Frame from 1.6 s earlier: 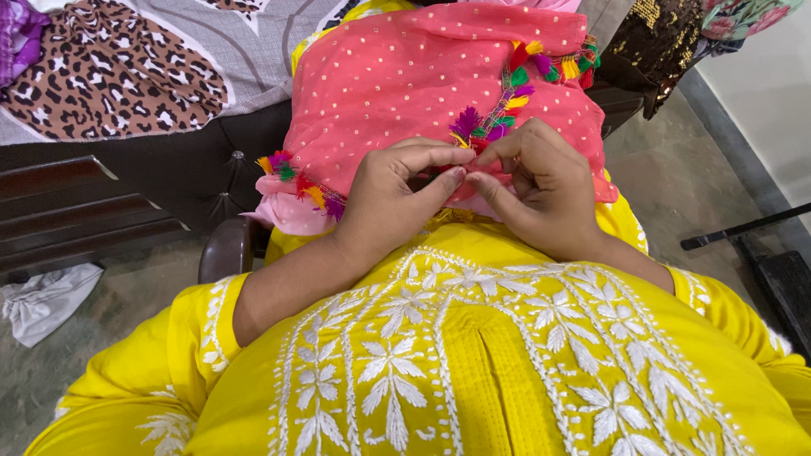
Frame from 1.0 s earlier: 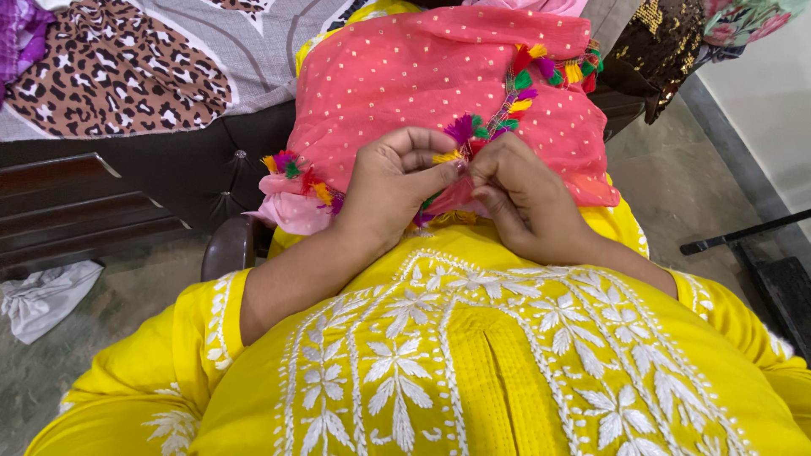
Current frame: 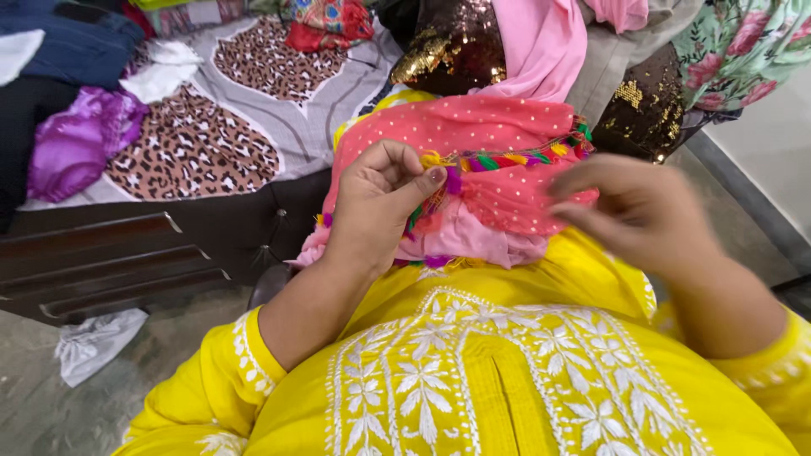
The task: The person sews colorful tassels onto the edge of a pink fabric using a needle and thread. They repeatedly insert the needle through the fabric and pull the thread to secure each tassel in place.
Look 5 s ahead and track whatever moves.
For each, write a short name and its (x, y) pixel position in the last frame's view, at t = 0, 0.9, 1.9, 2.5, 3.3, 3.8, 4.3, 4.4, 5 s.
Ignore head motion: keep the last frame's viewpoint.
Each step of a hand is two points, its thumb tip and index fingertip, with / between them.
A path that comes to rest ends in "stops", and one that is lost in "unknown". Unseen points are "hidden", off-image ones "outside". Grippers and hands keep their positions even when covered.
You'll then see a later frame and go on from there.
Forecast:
pink polka-dot scarf with colorful tassels: (463, 175) (480, 176) (487, 179) (479, 180) (468, 170) (468, 165) (469, 172) (470, 170) (486, 178)
left hand: (438, 173)/(419, 169) (461, 218)/(467, 204) (440, 198)/(433, 199) (496, 244)/(485, 219) (479, 215)/(492, 180) (473, 208)/(484, 184) (479, 216)/(491, 201) (480, 217)/(490, 198) (491, 223)/(504, 210)
right hand: (569, 214)/(564, 201) (623, 168)/(598, 182) (570, 187)/(569, 198) (566, 199)/(560, 203) (527, 219)/(526, 213) (517, 225)/(519, 222) (507, 231)/(513, 210) (505, 228)/(504, 218) (515, 245)/(501, 236)

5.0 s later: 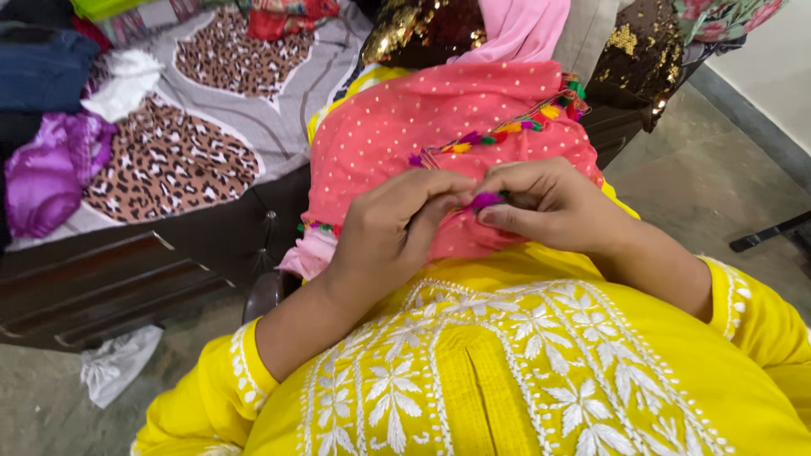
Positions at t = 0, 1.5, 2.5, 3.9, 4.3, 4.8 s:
pink polka-dot scarf with colorful tassels: (444, 149) (479, 154) (468, 154) (450, 159) (428, 157) (426, 161)
left hand: (452, 199)/(463, 184) (453, 285)/(460, 271) (478, 286)/(495, 265) (443, 206)/(429, 147) (428, 195)/(438, 182) (448, 210)/(438, 194)
right hand: (487, 216)/(473, 209) (525, 102)/(522, 101) (469, 184)/(482, 200) (576, 162)/(573, 163) (555, 134)/(536, 153) (550, 140)/(520, 155)

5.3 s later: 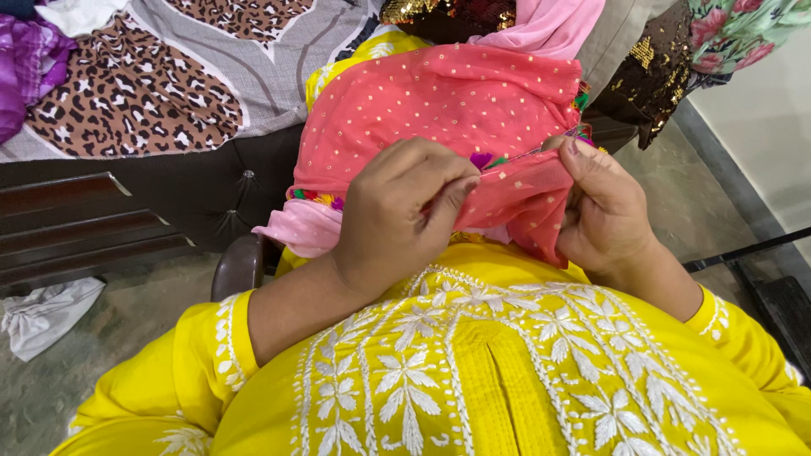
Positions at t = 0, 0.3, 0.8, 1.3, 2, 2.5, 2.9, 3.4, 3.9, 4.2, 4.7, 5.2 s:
pink polka-dot scarf with colorful tassels: (456, 137) (466, 135) (463, 132) (489, 150) (495, 133) (480, 147) (473, 151) (474, 149) (452, 149) (460, 151) (470, 154) (458, 154)
sewing needle with thread: (574, 120) (569, 123) (617, 111) (674, 96) hidden hidden hidden hidden hidden hidden (716, 126) hidden
left hand: (468, 183)/(467, 174) (447, 144)/(450, 147) (425, 174)/(428, 177) (281, 160)/(246, 123) (505, 181)/(532, 162) (462, 166)/(498, 126) (466, 208)/(482, 99) (452, 197)/(480, 132) (429, 193)/(414, 189) (413, 164)/(397, 160) (403, 161)/(386, 164) (188, 135)/(194, 130)
right hand: (577, 144)/(545, 152) (566, 147)/(548, 155) (573, 146)/(549, 149) (661, 124)/(634, 135) (584, 173)/(588, 185) (517, 205)/(507, 195) (541, 199)/(539, 196) (528, 201)/(522, 208) (571, 203)/(567, 189) (599, 186)/(586, 175) (662, 141)/(641, 148) outside

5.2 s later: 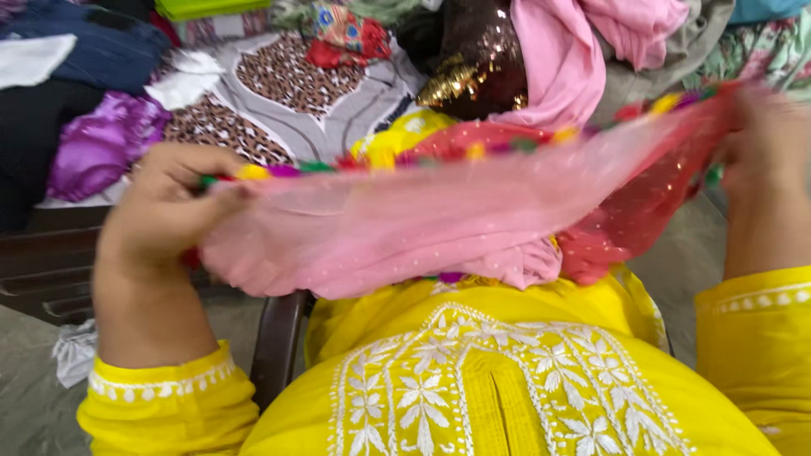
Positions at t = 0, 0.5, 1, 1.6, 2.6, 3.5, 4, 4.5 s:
pink polka-dot scarf with colorful tassels: (469, 209) (477, 219) (487, 212) (497, 199) (487, 216) (502, 203) (483, 204) (482, 201)
left hand: (258, 192)/(261, 188) (446, 231)/(443, 209) (420, 199)/(421, 192) (494, 232)/(499, 225) (463, 287)/(520, 274) (496, 283)/(505, 254) (468, 262)/(486, 233) (475, 262)/(491, 217)
right hand: (742, 81)/(730, 81) (505, 211)/(495, 221) (593, 179)/(579, 192) (510, 245)/(498, 238) (590, 178)/(556, 199) (531, 272)/(526, 269) (579, 222)/(553, 221) (563, 252)/(543, 245)

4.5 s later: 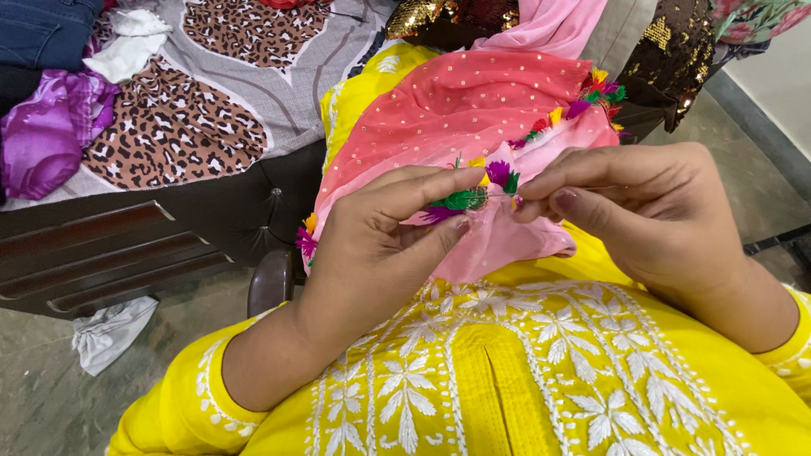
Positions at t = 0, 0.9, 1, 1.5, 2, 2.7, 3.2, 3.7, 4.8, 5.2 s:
pink polka-dot scarf with colorful tassels: (463, 152) (464, 157) (463, 158) (463, 156) (462, 153) (463, 151) (463, 154) (464, 152) (490, 162) (487, 149)
left hand: (461, 226)/(475, 171) (452, 233)/(473, 202) (455, 234)/(471, 200) (463, 226)/(473, 190) (465, 231)/(476, 194) (461, 230)/(476, 193) (464, 233)/(478, 196) (460, 234)/(475, 196) (391, 142)/(377, 140) (433, 165)/(431, 122)
right hand: (566, 202)/(541, 196) (544, 232)/(530, 214) (542, 231)/(529, 212) (554, 216)/(533, 201) (563, 219)/(534, 198) (561, 221)/(533, 201) (562, 226)/(530, 207) (564, 225)/(533, 201) (572, 285)/(556, 305) (590, 180)/(574, 175)

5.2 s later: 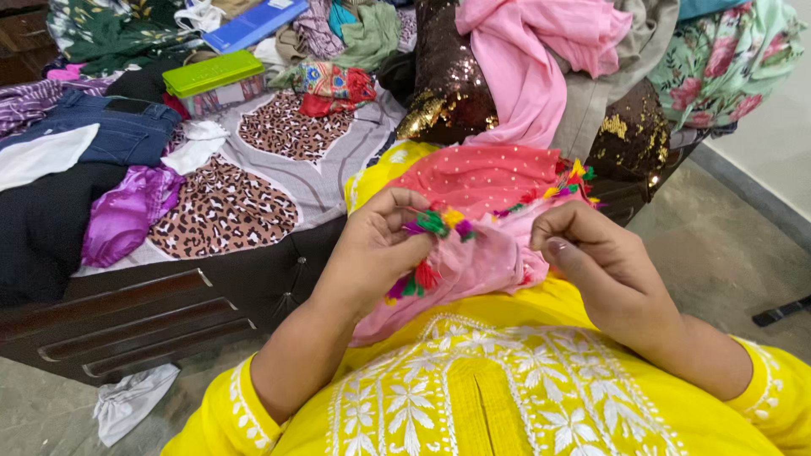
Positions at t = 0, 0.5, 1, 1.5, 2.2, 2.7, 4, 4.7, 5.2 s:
pink polka-dot scarf with colorful tassels: (471, 228) (485, 222) (480, 242) (481, 240) (492, 206) (493, 220) (495, 223) (481, 225) (477, 225)
left hand: (429, 241)/(427, 209) (480, 282)/(478, 252) (384, 259)/(390, 267) (361, 263)/(350, 285) (532, 274)/(544, 238) (497, 281)/(496, 236) (488, 288)/(508, 263) (490, 294)/(504, 277) (492, 304)/(507, 268)
right hand: (551, 251)/(537, 247) (510, 263)/(509, 276) (599, 207)/(589, 214) (618, 201)/(603, 206) (551, 254)/(535, 284) (572, 248)/(571, 236) (528, 307)/(521, 282) (565, 268)/(552, 265) (567, 261)/(545, 257)

